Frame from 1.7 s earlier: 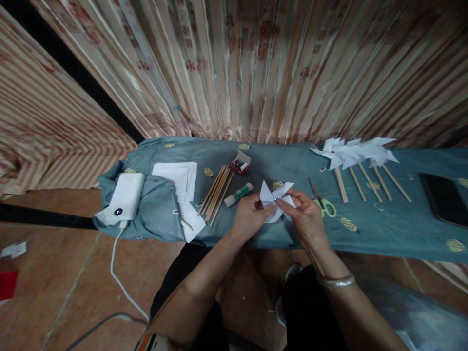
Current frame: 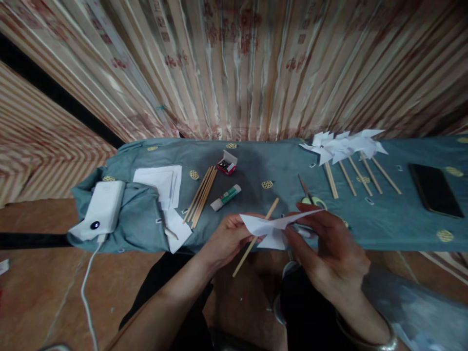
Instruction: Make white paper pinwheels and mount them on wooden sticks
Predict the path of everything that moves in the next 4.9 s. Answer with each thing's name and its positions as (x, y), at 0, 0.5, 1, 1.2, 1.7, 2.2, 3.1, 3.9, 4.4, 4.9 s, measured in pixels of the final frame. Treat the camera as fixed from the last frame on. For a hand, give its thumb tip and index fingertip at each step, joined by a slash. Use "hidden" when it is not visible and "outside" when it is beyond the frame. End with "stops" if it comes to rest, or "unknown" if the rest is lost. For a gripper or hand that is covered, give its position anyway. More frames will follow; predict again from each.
white paper pinwheel: (276, 228) (288, 237) (296, 239) (296, 236) (296, 237) (288, 230) (279, 221) (273, 236) (265, 238) (266, 236)
wooden stick: (255, 238) (276, 230) (281, 229) (284, 228) (287, 228) (281, 226) (252, 256) (254, 279) (260, 281) (263, 283)
left hand: (270, 227)/(269, 225) (279, 233)/(279, 232) (280, 238)/(281, 231) (281, 235)/(283, 233) (285, 235)/(283, 235) (278, 231)/(280, 230) (271, 234)/(271, 231) (272, 256)/(266, 255) (270, 258)/(265, 258) (272, 258)/(270, 263)
right hand: (287, 232)/(294, 210) (304, 239)/(294, 230) (309, 243)/(299, 232) stops

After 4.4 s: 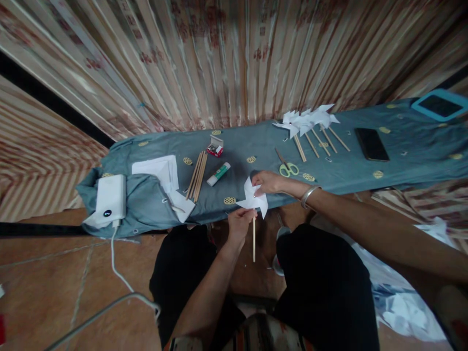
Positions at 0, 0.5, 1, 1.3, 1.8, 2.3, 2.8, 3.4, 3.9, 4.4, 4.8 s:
white paper pinwheel: (254, 199) (254, 198) (254, 197) (254, 196) (254, 198) (254, 198) (253, 197) (261, 164) (257, 140) (256, 143) (264, 148)
wooden stick: (254, 228) (256, 230) (259, 228) (260, 228) (259, 229) (260, 229) (260, 229) (267, 202) (261, 174) (261, 173) (264, 178)
left hand: (259, 210)/(256, 213) (260, 210)/(260, 216) (260, 210)/(260, 214) (261, 210)/(260, 214) (261, 210)/(260, 214) (261, 210)/(261, 212) (261, 210)/(260, 212) (270, 179)/(268, 186) (263, 156)/(262, 159) (265, 172)/(260, 171) (270, 176)/(263, 175)
right hand: (254, 198)/(252, 191) (254, 198)/(253, 190) (252, 199)/(252, 190) (254, 196)/(252, 189) (255, 196)/(254, 189) (255, 197)/(254, 191) (254, 197)/(253, 191) (287, 156)/(285, 157) (254, 180)/(256, 185) (255, 181)/(256, 186) (291, 157)/(288, 157)

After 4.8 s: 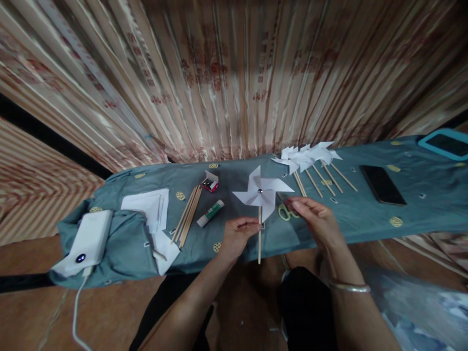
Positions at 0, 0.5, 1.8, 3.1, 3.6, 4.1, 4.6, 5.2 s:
white paper pinwheel: (260, 191) (273, 200) (260, 191) (276, 203) (271, 197) (267, 194) stops
wooden stick: (260, 227) (266, 234) (257, 224) (266, 235) (262, 231) (260, 227) stops
left hand: (266, 226)/(259, 222) (275, 237)/(266, 231) (262, 225)/(257, 222) (273, 238)/(268, 233) (269, 233)/(263, 229) (265, 230)/(261, 225) stops
right hand: (289, 205)/(287, 202) (296, 199)/(299, 198) (270, 211)/(273, 212) (296, 199)/(292, 203) (286, 204)/(284, 208) (275, 210)/(273, 215) (269, 213)/(269, 222) (276, 211)/(277, 221)

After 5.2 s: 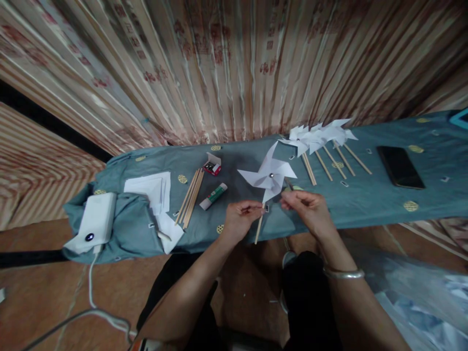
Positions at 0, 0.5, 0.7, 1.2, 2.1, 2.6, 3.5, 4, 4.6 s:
white paper pinwheel: (271, 175) (289, 191) (289, 191) (281, 184) (276, 179) (273, 178) (273, 180) (275, 187) (274, 186)
wooden stick: (263, 210) (272, 223) (272, 223) (268, 217) (266, 213) (264, 213) (264, 220) stops
left hand: (268, 212)/(264, 208) (280, 227)/(274, 221) (278, 226)/(274, 222) (273, 219)/(270, 216) (273, 216)/(267, 212) (271, 214)/(266, 211) (271, 220)/(265, 215) (271, 224)/(265, 220) (271, 223)/(265, 219)
right hand: (282, 194)/(282, 204) (313, 177)/(303, 181) (307, 180)/(302, 184) (300, 183)/(298, 190) (290, 187)/(288, 192) (282, 190)/(279, 193) (320, 183)/(307, 182) (301, 180)/(290, 184) (291, 189)/(286, 188)

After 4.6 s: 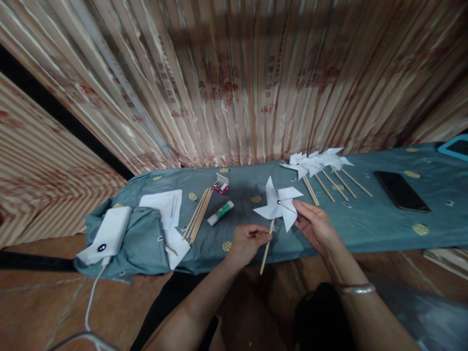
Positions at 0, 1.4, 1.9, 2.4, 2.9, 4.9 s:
white paper pinwheel: (279, 202) (250, 176) (262, 166) (306, 138) (297, 162) (295, 167)
wooden stick: (269, 238) (258, 214) (270, 201) (310, 172) (307, 185) (302, 190)
left hand: (277, 237)/(271, 235) (262, 210)/(257, 208) (265, 210)/(261, 205) (287, 233)/(287, 227) (299, 242)/(299, 237) (164, 310)/(160, 324)
right hand: (294, 203)/(290, 204) (254, 231)/(257, 236) (270, 209)/(271, 216) (306, 173)/(311, 183) (307, 189)/(309, 193) (246, 222)/(244, 224)

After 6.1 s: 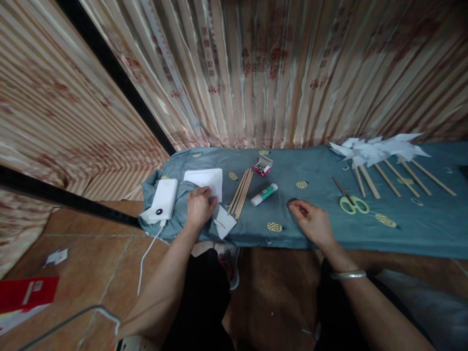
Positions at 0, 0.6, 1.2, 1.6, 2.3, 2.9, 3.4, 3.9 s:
white paper square: (205, 182) (205, 183) (205, 184) (280, 197) (315, 214) (308, 212) stops
left hand: (214, 198)/(213, 193) (209, 198)/(213, 196) (209, 191)/(211, 191) (284, 215)/(285, 216) (305, 218)/(306, 209) (296, 221)/(302, 215) (296, 221)/(302, 216) (307, 224)/(312, 216)
right hand: (291, 207)/(287, 207) (291, 207)/(288, 207) (291, 207)/(288, 207) (309, 209)/(305, 200) (325, 217)/(319, 217) (316, 207)/(313, 210) stops

